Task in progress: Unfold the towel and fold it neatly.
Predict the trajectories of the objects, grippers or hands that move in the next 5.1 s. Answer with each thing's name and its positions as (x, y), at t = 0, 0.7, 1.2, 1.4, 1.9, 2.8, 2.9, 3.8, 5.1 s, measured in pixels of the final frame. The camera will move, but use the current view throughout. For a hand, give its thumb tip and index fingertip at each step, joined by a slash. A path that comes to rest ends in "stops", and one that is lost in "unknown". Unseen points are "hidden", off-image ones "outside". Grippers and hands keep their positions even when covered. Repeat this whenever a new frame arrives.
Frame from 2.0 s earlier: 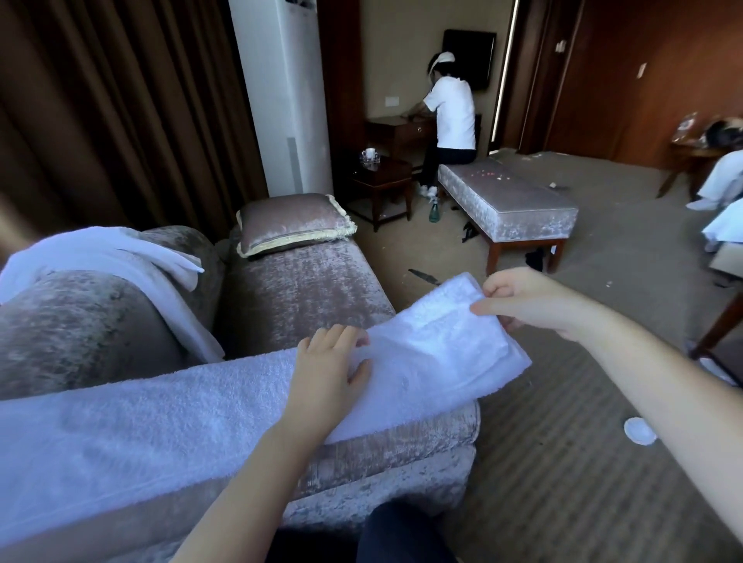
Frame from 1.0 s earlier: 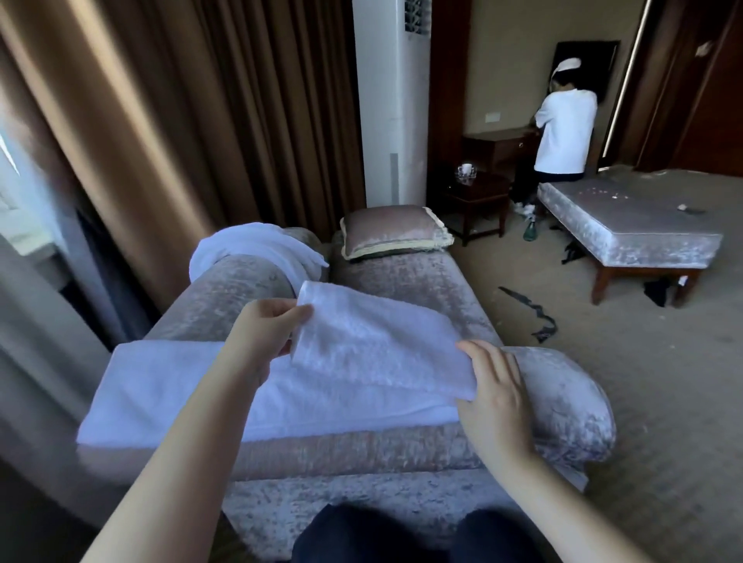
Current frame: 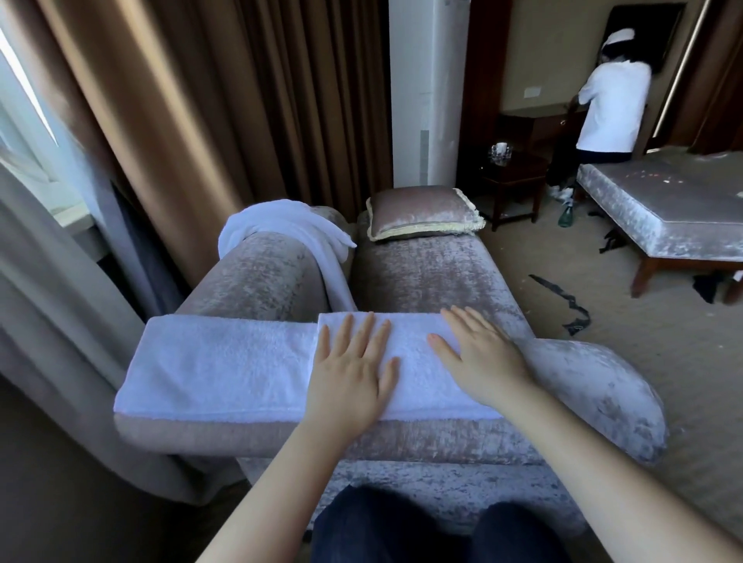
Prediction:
white towel with red flower: (308, 367) (354, 366) (353, 369) (351, 369) (342, 376) (433, 359) (433, 358) (427, 348) (426, 354)
left hand: (392, 356)/(381, 335) (155, 372)/(135, 357) (147, 383)/(131, 378) (148, 380)/(131, 375) (226, 272)/(215, 277) (433, 354)/(408, 323) (424, 354)/(401, 334) (494, 378)/(492, 377) (374, 287)/(360, 288)
right hand: (430, 333)/(443, 305) (290, 362)/(299, 345) (329, 350)/(325, 321) (313, 344)/(329, 310) (324, 292)/(304, 229) (536, 327)/(502, 330) (513, 306)/(500, 307) (506, 298)/(494, 286) (486, 290)/(488, 288)

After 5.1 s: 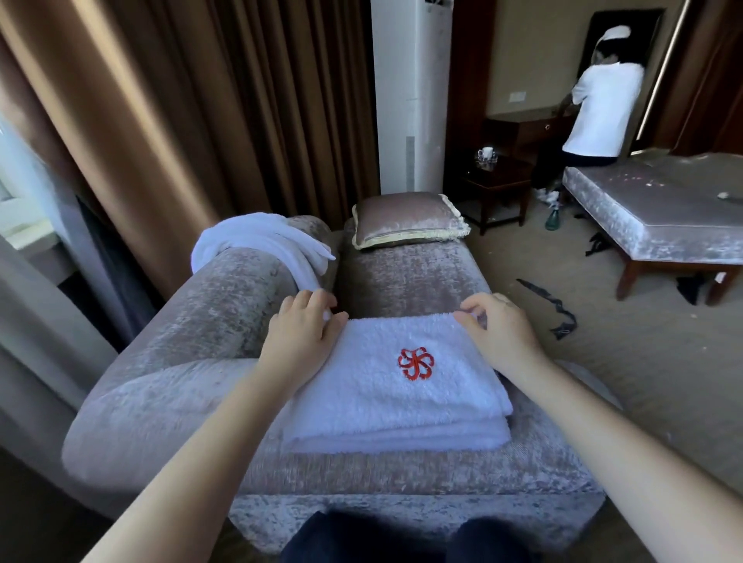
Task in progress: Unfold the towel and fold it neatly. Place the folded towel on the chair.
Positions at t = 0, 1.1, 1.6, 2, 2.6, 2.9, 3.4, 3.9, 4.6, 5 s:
white towel with red flower: (397, 381) (395, 388) (480, 483) outside hidden hidden hidden hidden hidden hidden
left hand: (341, 312)/(328, 312) (315, 372)/(297, 400) (380, 458)/(364, 445) (582, 553)/(549, 516) outside unknown
right hand: (458, 312)/(462, 309) (466, 382)/(486, 404) (576, 473)/(576, 474) outside unknown

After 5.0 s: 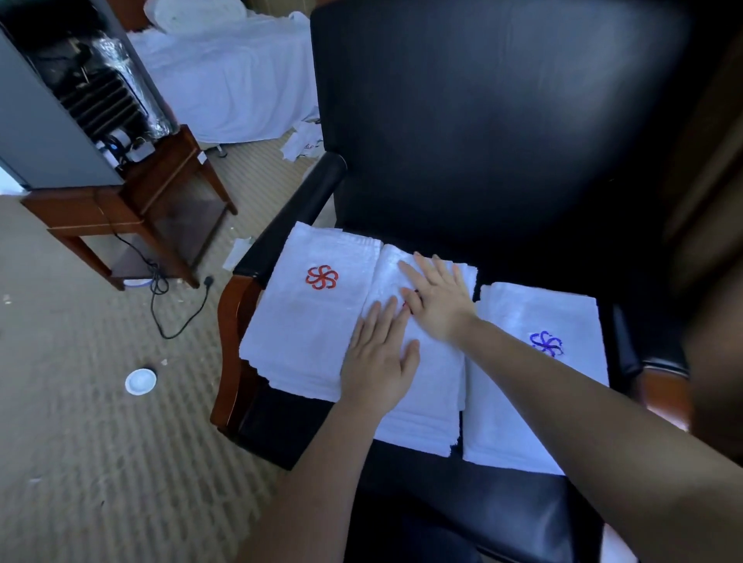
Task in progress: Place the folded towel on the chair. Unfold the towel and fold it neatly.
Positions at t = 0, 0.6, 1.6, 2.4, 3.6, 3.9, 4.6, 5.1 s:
white towel with red flower: (420, 342) (420, 336) outside outside hidden hidden hidden hidden
left hand: (412, 341)/(403, 302) (423, 343)/(411, 296) (275, 465)/(251, 390) outside unknown
right hand: (407, 287)/(404, 260) (413, 289)/(411, 262) (424, 350)/(419, 294) outside unknown

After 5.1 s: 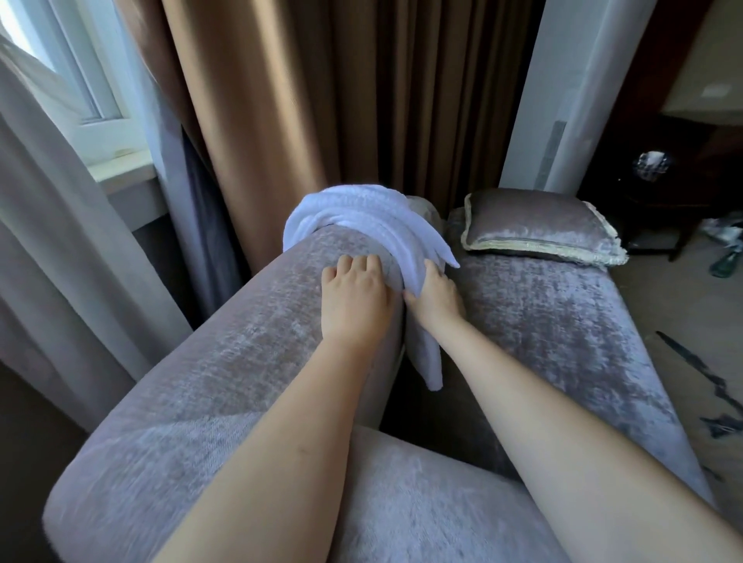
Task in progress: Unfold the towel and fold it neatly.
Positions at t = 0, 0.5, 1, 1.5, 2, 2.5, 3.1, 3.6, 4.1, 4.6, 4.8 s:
white towel with purple flower: (377, 218) (376, 218) (388, 262) (372, 338) (395, 334) (399, 302) (651, 445) hidden outside outside outside
left hand: (375, 279)/(373, 286) (373, 278)/(373, 288) (362, 330)/(376, 310) (394, 435)/(391, 390) (380, 272)/(415, 245) (367, 248)/(387, 237) (575, 281)/(519, 284) outside outside/(693, 367) (557, 99)/(516, 92) (613, 117)/(522, 85)
right hand: (405, 285)/(417, 269) (416, 286)/(414, 280) (482, 367)/(460, 366) (579, 468)/(515, 451) (473, 457)/(480, 461) (447, 389)/(456, 373) outside unknown

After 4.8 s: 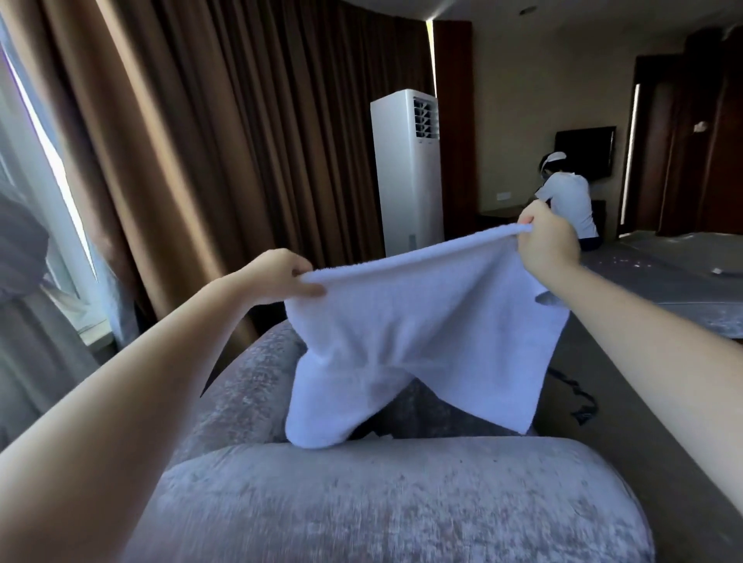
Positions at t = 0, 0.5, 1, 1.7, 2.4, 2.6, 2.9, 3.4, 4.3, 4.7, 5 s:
white towel with purple flower: (424, 329) (415, 335) (382, 314) (372, 415) (374, 398) (374, 397) (364, 410) (380, 479) (371, 516) (359, 508) (359, 512)
left hand: (323, 289)/(295, 289) (268, 277)/(245, 284) (152, 249)/(119, 256) (94, 235)/(66, 243) (175, 265)/(154, 273) (149, 261)/(132, 268) outside (151, 291)/(132, 295) (354, 460)/(354, 449) outside outside
right hand: (536, 232)/(524, 230) (535, 219)/(517, 219) (566, 195)/(545, 189) (616, 218)/(592, 205) (566, 243)/(549, 241) (588, 243)/(573, 236) (701, 175)/(676, 173) (581, 288)/(578, 285) (542, 454)/(534, 450) outside outside

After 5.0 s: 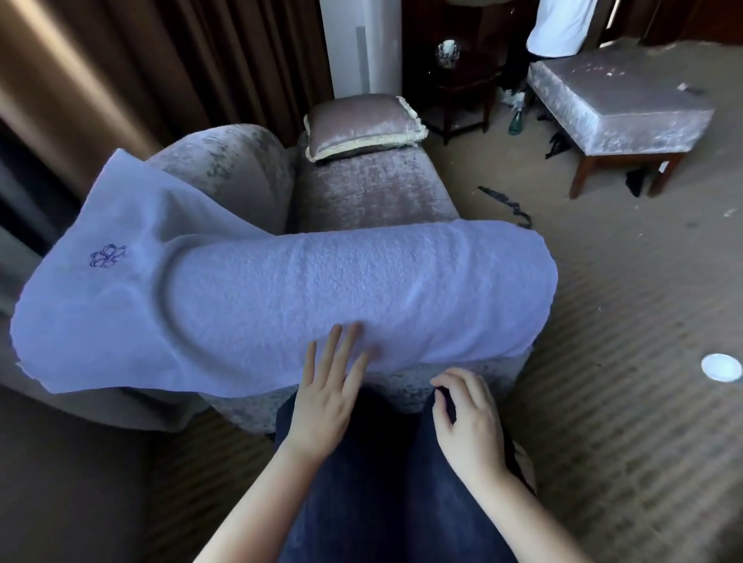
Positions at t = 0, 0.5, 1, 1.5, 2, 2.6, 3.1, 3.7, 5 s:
white towel with purple flower: (288, 300) (290, 300) (285, 312) (302, 286) (314, 250) (313, 258) (300, 251) (246, 255) (208, 261)
left hand: (329, 377)/(358, 345) (332, 363)/(345, 354) (329, 383)/(332, 370) (252, 297)/(253, 298) (286, 196)/(281, 207) (378, 240)/(375, 241) (257, 232)/(265, 224) (41, 320)/(58, 302) outside
right hand: (445, 391)/(438, 381) (420, 405)/(415, 392) (518, 375)/(508, 345) (569, 281)/(569, 296) (535, 219)/(556, 236) (534, 236)/(536, 238) (417, 222)/(418, 215) (163, 258)/(117, 240) (172, 186)/(184, 195)

